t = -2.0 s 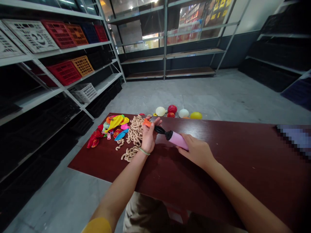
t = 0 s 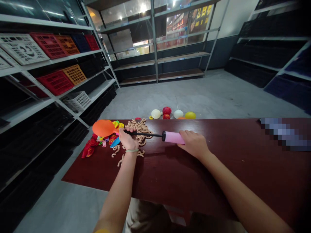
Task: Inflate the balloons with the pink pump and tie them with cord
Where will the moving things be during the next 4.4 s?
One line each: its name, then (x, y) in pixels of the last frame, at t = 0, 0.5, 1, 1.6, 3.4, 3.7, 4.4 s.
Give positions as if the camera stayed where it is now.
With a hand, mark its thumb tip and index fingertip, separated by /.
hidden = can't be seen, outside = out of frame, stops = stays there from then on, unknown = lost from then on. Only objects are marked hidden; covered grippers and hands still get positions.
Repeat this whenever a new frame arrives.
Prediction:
orange balloon: (104, 128) (110, 127) (122, 122) (114, 126) (123, 123) (94, 115) (101, 122)
pink hand pump: (166, 137) (163, 139) (164, 142) (163, 143) (163, 139) (159, 138) (167, 135)
left hand: (125, 127)/(125, 130) (132, 126)/(132, 131) (143, 127)/(144, 132) (136, 128)/(136, 133) (145, 126)/(146, 131) (120, 117)/(119, 121) unknown
right hand: (180, 141)/(182, 136) (175, 144)/(177, 138) (172, 148)/(174, 142) (173, 148)/(174, 141) (172, 145)/(174, 139) (170, 145)/(172, 140) (178, 141)/(179, 134)

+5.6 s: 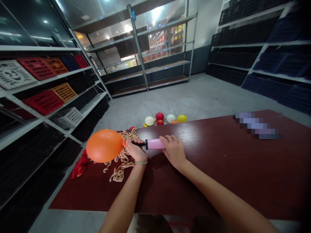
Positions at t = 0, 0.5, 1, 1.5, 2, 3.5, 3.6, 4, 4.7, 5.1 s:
orange balloon: (104, 146) (91, 154) (93, 141) (96, 138) (97, 149) (93, 148) (94, 148) (91, 144) (96, 133) (91, 154)
pink hand pump: (152, 144) (158, 140) (154, 140) (151, 145) (157, 143) (156, 143) (154, 145) (160, 139) (160, 141) (156, 144)
left hand: (129, 138)/(131, 142) (117, 138)/(118, 141) (122, 136)/(123, 139) (128, 136)/(131, 140) (126, 137)/(128, 141) (120, 137)/(122, 141) (123, 137)/(126, 141) (116, 136)/(118, 141) (122, 135)/(124, 140) (127, 136)/(129, 142)
right hand: (166, 146)/(161, 138) (174, 140)/(170, 134) (169, 143)/(165, 133) (160, 152)/(159, 139) (168, 145)/(167, 138) (170, 145)/(169, 139) (167, 147)/(166, 141) (174, 141)/(170, 134) (173, 143)/(171, 135) (168, 147)/(167, 139)

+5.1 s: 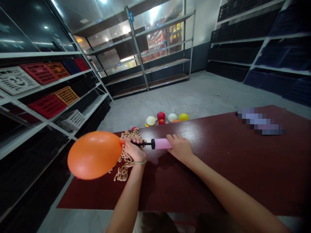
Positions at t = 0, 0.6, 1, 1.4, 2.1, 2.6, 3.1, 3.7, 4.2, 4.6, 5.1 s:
orange balloon: (95, 155) (94, 166) (112, 120) (96, 163) (94, 163) (112, 126) (94, 157) (99, 153) (114, 123) (95, 157) (105, 135)
pink hand pump: (158, 144) (163, 140) (158, 144) (163, 141) (166, 138) (159, 142) (159, 143) (165, 138) (158, 142) (163, 139) (160, 140)
left hand: (129, 137)/(131, 142) (123, 135)/(125, 141) (133, 134)/(136, 141) (125, 136)/(128, 141) (124, 135)/(128, 141) (131, 134)/(135, 140) (123, 135)/(125, 141) (126, 133)/(129, 139) (132, 134)/(136, 139) (125, 135)/(128, 140) (128, 133)/(131, 139)
right hand: (170, 146)/(169, 139) (177, 141)/(175, 135) (169, 147)/(167, 140) (176, 142)/(174, 137) (180, 138)/(178, 133) (171, 146)/(169, 139) (173, 145)/(171, 138) (180, 139)/(177, 133) (172, 144)/(168, 137) (178, 139)/(176, 133) (176, 142)/(171, 134)

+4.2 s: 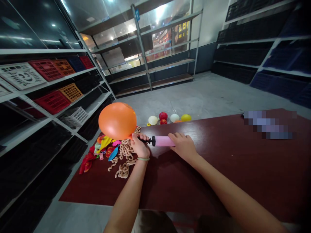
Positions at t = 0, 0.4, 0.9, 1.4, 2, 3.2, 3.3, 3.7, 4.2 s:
orange balloon: (118, 120) (98, 153) (108, 132) (107, 140) (106, 153) (104, 135) (99, 140) (104, 147) (102, 145)
left hand: (135, 132)/(138, 137) (127, 132)/(130, 138) (130, 131)/(134, 137) (134, 132)/(138, 138) (131, 133)/(136, 139) (132, 133)/(137, 138) (130, 133)/(135, 138) (128, 134)/(132, 140) (128, 133)/(132, 138)
right hand: (174, 144)/(171, 137) (181, 139)/(179, 133) (178, 142)/(174, 134) (170, 147)/(168, 138) (178, 142)/(175, 135) (173, 146)/(168, 137) (177, 142)/(173, 134) (178, 142)/(176, 136) (181, 140)/(177, 132)

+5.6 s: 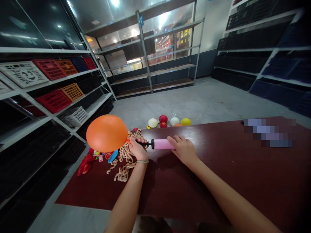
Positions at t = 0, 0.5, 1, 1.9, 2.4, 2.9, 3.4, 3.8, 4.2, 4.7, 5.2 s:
orange balloon: (107, 133) (102, 148) (102, 157) (99, 154) (101, 137) (103, 138) (100, 155) (105, 131) (103, 155) (105, 142) (100, 132)
pink hand pump: (159, 144) (160, 145) (166, 141) (164, 142) (163, 142) (158, 146) (165, 141) (158, 147) (164, 142) (163, 142) (158, 148)
left hand: (132, 135)/(137, 141) (131, 137)/(135, 141) (122, 137)/(127, 141) (123, 138)/(128, 141) (131, 134)/(136, 139) (134, 135)/(140, 141) (119, 137)/(126, 140) (130, 136)/(138, 141) (121, 136)/(127, 140) (124, 135)/(131, 140) (131, 136)/(136, 141)
right hand: (175, 147)/(169, 138) (174, 148)/(170, 139) (182, 144)/(177, 135) (180, 145)/(175, 135) (180, 144)/(174, 136) (172, 150)/(166, 140) (179, 144)/(176, 136) (171, 151)/(166, 141) (178, 145)/(175, 139) (179, 144)/(175, 137) (170, 152)/(166, 144)

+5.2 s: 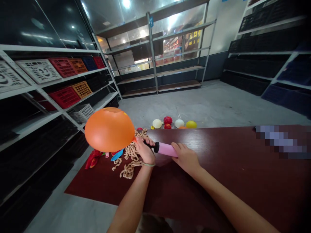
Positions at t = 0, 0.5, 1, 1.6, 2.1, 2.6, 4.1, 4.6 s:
orange balloon: (110, 129) (105, 149) (112, 135) (123, 125) (106, 157) (103, 139) (89, 121) (118, 117)
pink hand pump: (164, 150) (168, 146) (170, 145) (167, 147) (167, 146) (169, 144) (162, 152) (160, 160)
left hand: (138, 135)/(143, 141) (127, 136)/(132, 140) (134, 134)/(140, 139) (142, 135)/(147, 141) (132, 134)/(135, 139) (129, 134)/(133, 139) (119, 131)/(125, 138) (135, 134)/(141, 143)
right hand: (176, 154)/(172, 146) (181, 150)/(178, 142) (185, 148)/(180, 140) (179, 152)/(175, 144) (182, 150)/(179, 143) (184, 149)/(180, 141) (170, 159)/(168, 150) (167, 165)/(164, 153)

